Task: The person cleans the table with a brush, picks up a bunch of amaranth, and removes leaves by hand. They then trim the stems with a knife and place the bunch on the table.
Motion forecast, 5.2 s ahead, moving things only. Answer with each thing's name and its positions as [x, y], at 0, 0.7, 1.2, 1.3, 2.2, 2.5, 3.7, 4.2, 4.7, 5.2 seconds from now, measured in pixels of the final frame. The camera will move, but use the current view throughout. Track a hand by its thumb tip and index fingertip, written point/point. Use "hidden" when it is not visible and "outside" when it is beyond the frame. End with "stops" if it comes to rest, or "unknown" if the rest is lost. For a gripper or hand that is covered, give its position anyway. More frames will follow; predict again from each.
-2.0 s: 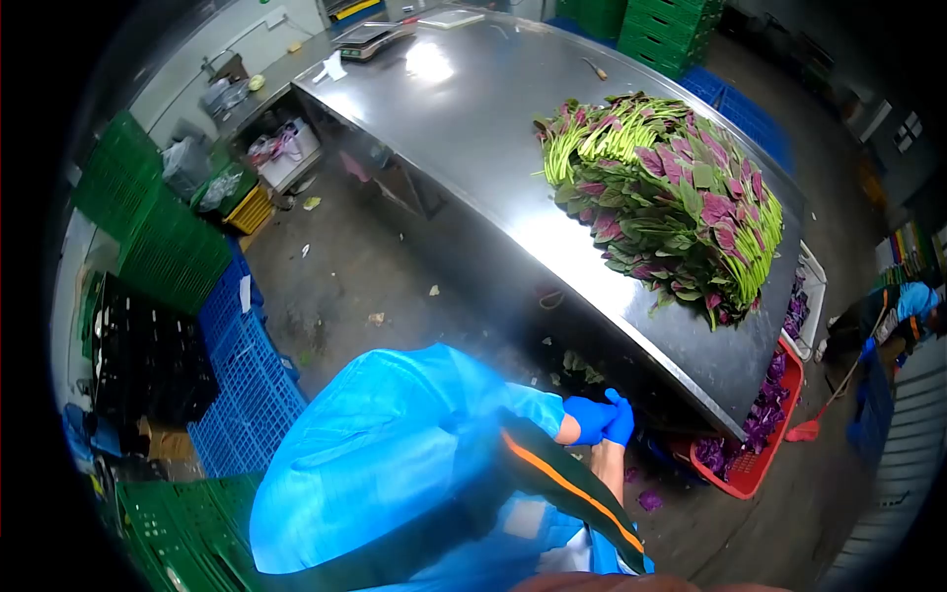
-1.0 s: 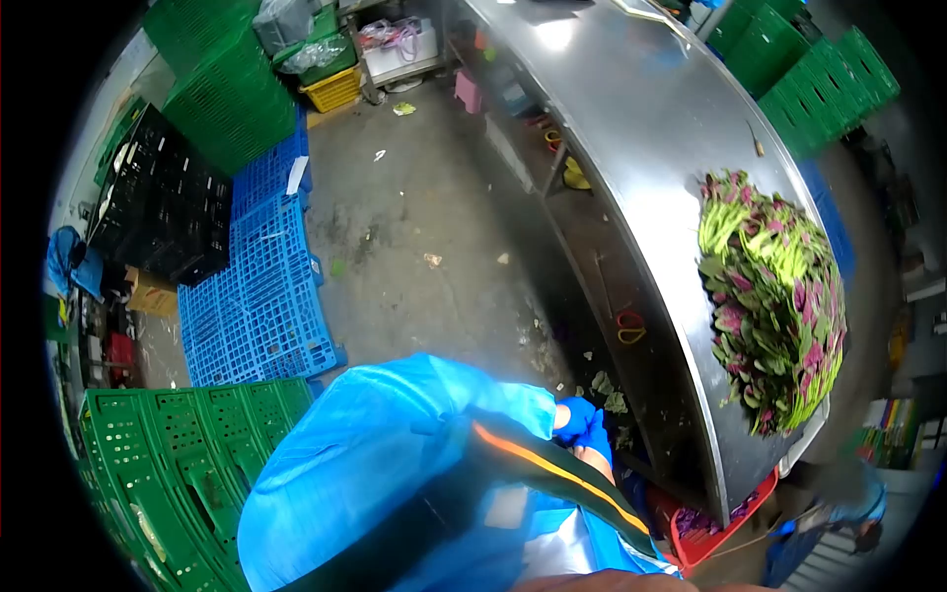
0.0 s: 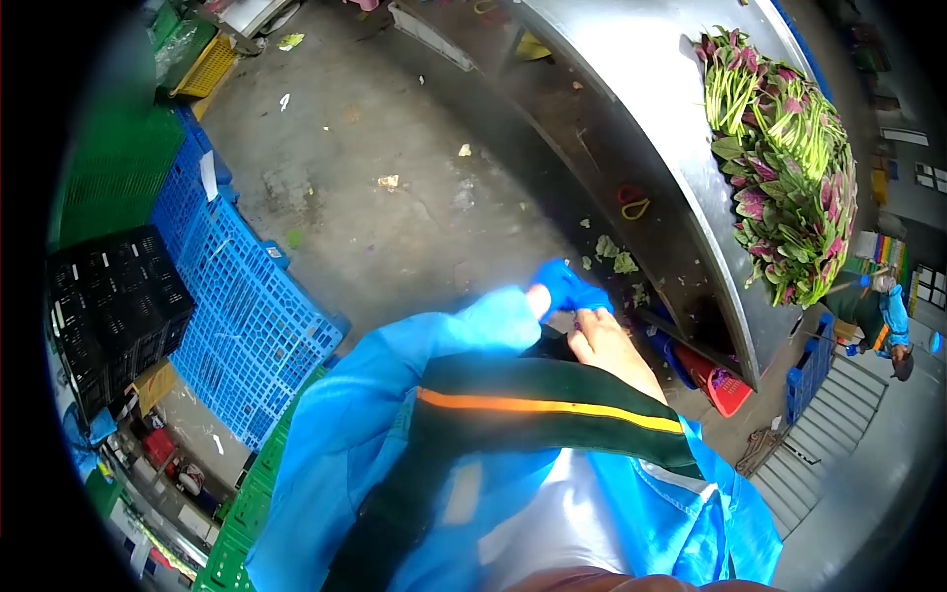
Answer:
long red cleaning brush: hidden hidden [648, 160] [651, 158] [587, 190] [490, 14] outside outside outside outside
left hand: [571, 283]/[575, 287] [552, 273]/[558, 276] [486, 347]/[482, 340] [486, 346]/[481, 342] [481, 305]/[475, 300] [449, 265]/[459, 251] outside outside outside outside
right hand: [570, 338]/[577, 316] [553, 300]/[549, 283] [630, 163]/[628, 172] [640, 155]/[637, 166] [589, 284]/[593, 275] [546, 189]/[550, 173] outside outside outside/[745, 10] [685, 15]/[695, 23]

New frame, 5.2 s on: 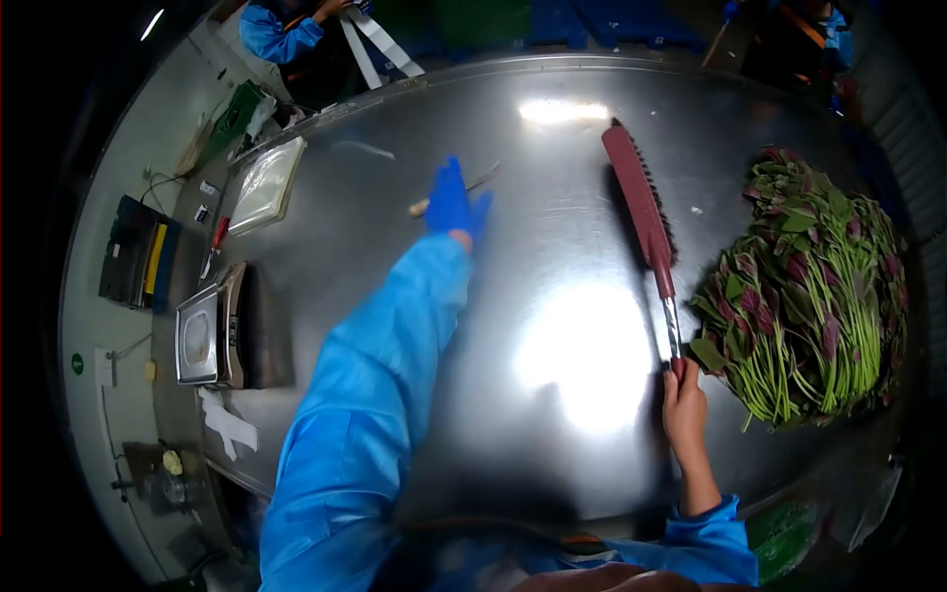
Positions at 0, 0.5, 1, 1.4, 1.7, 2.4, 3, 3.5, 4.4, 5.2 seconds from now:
long red cleaning brush: [648, 229] [533, 232] [730, 151] [324, 219] [599, 116] [660, 291] [691, 565] [680, 553] [460, 409] [418, 151]
curved knife with wooden handle: [456, 191] [379, 264] [306, 374] [300, 378] [297, 376] [297, 361] [301, 353] [303, 348] [304, 393] [304, 393]
left hand: [479, 191]/[456, 162] [357, 275]/[360, 265] [307, 393]/[296, 380] [300, 397]/[299, 396] [299, 395]/[303, 395] [295, 390]/[302, 386] [302, 382]/[312, 378] [302, 369]/[299, 362] [401, 527]/[375, 507] [411, 509]/[399, 493]
right hand: [670, 372]/[683, 359] [612, 375]/[621, 357] [716, 225]/[722, 233] [412, 239]/[423, 236] [642, 199]/[654, 199] [634, 393]/[647, 396] outside outside [597, 445]/[603, 428] [506, 186]/[516, 181]

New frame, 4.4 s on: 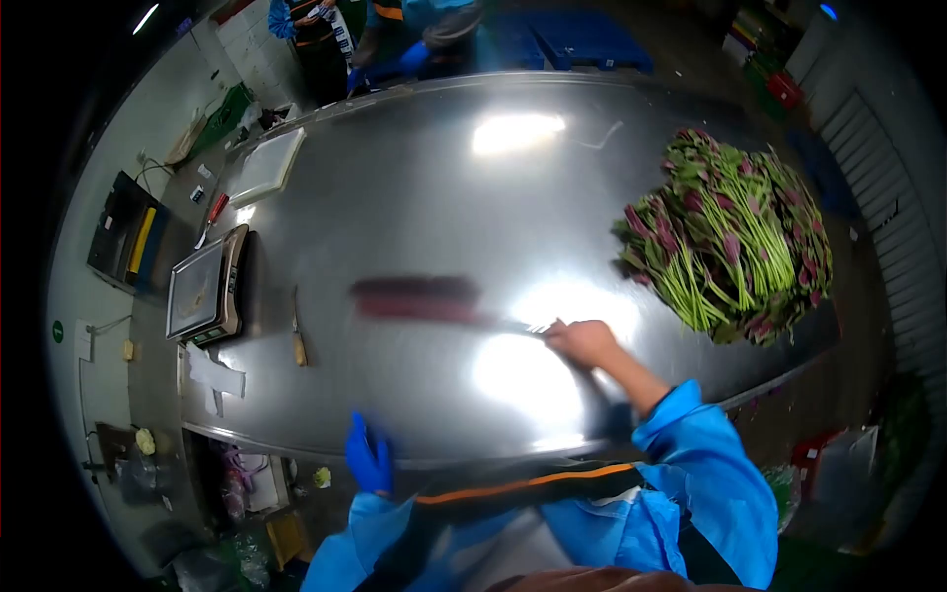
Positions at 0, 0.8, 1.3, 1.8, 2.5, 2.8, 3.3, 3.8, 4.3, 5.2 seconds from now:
long red cleaning brush: [441, 306] [413, 134] [627, 93] [642, 128] [543, 373] [564, 540] [674, 450] [732, 372] [687, 318] hidden
left hand: [383, 439]/[361, 416] [392, 425]/[381, 412] [390, 429]/[378, 414] [380, 439]/[365, 427] [380, 426]/[355, 422] [435, 482]/[408, 479] [561, 568]/[556, 565] [619, 500]/[619, 492] [632, 482]/[634, 474] [584, 515]/[583, 507]
right hand: [553, 342]/[556, 333] [475, 159]/[482, 158] [643, 148]/[655, 156] [650, 167]/[656, 174] [662, 404]/[649, 389] [671, 513]/[670, 503] [704, 489]/[710, 489] [725, 384]/[727, 394] [682, 345]/[687, 337] [638, 473]/[632, 462]

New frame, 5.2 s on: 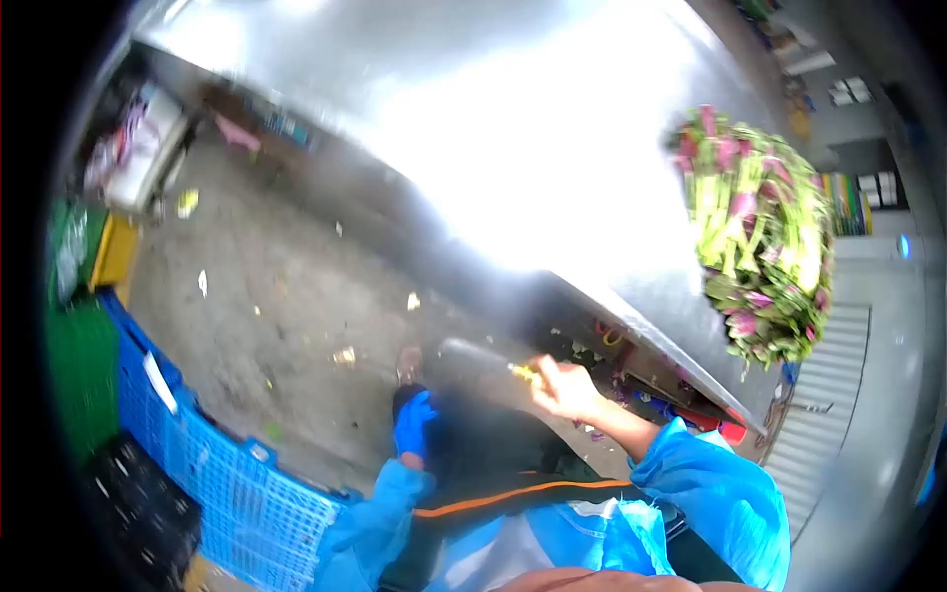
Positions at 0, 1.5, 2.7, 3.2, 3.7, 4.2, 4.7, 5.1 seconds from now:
curved knife with shiny yellow handle: [503, 364] [577, 294] stops
bunch of amaranth: hidden [714, 168] [750, 175] [770, 163] [765, 162] [753, 154] [755, 161] [758, 147]
left hand: [418, 404]/[424, 394] [703, 201]/[696, 214] [757, 214]/[754, 226] [770, 202]/[766, 211] [755, 203]/[759, 212] [757, 195]/[756, 206] [762, 204]/[762, 216] [752, 186]/[755, 199]
right hand: [537, 380]/[538, 359] [710, 219]/[709, 241] [793, 238]/[810, 243] [762, 217]/[765, 221] [761, 207]/[761, 212] [767, 216]/[770, 229] [774, 222]/[781, 233] [743, 200]/[743, 203]

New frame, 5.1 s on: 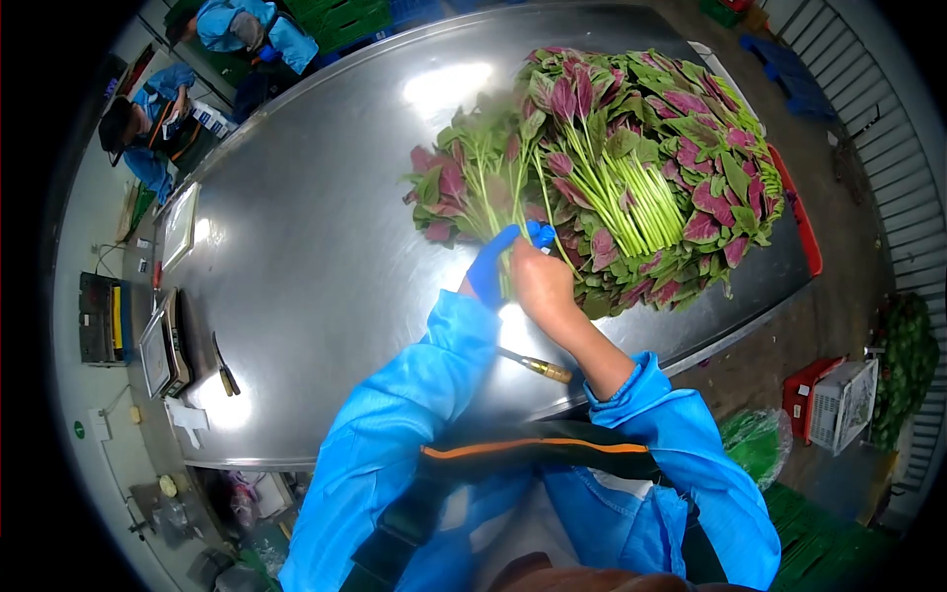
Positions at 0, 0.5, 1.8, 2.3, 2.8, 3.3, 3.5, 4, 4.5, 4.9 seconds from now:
curved knife with shiny yellow handle: [533, 364] [533, 364] [533, 364] [533, 364] [533, 364] [524, 364] [541, 337] [456, 301] [475, 334] [499, 373]
bunch of amaranth: [481, 185] [493, 190] [386, 289] [381, 371] [404, 390] [369, 378] [405, 384] [421, 379] [399, 374] [393, 367]
left hand: [512, 231]/[531, 230] [536, 236]/[548, 236] [399, 361]/[390, 331] [403, 327]/[399, 299] [441, 322]/[438, 301] [406, 323]/[403, 307] [420, 324]/[422, 322] [440, 328]/[437, 320] [423, 313]/[412, 301] [362, 286]/[377, 271]
right hand: [517, 258]/[523, 254] [545, 245]/[551, 250] [443, 347]/[439, 332] [419, 294]/[435, 230] [361, 338]/[350, 277] [530, 386]/[520, 361] [537, 360]/[536, 348] [460, 316]/[461, 309] [495, 316]/[500, 309] [462, 289]/[449, 236]

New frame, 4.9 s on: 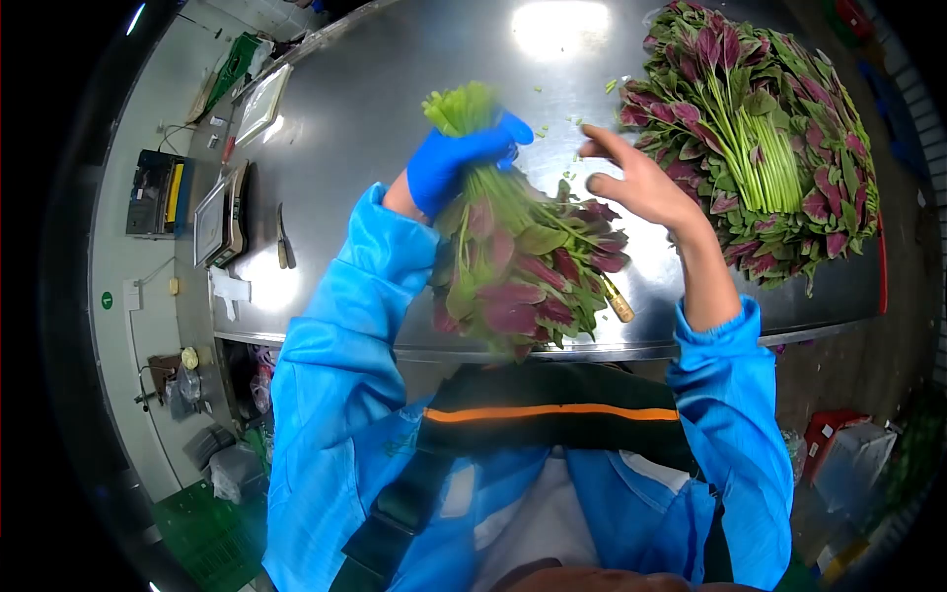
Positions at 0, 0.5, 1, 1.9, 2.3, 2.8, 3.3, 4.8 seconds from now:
bunch of amaranth: [511, 237] [532, 235] [556, 214] [512, 217] [512, 207] [496, 223] [490, 226] [481, 230]
left hand: [504, 140]/[521, 132] [538, 126]/[564, 134] [576, 253]/[564, 209] [483, 238]/[477, 185] [502, 238]/[489, 196] [503, 233]/[518, 214] [491, 252]/[491, 219] [492, 250]/[496, 211]
right hand: [596, 182]/[589, 130] [533, 226]/[523, 211] [549, 199]/[544, 188] [568, 259]/[572, 246] [550, 206]/[579, 176] [577, 180]/[577, 173] [624, 165]/[616, 156] [617, 165]/[605, 154]

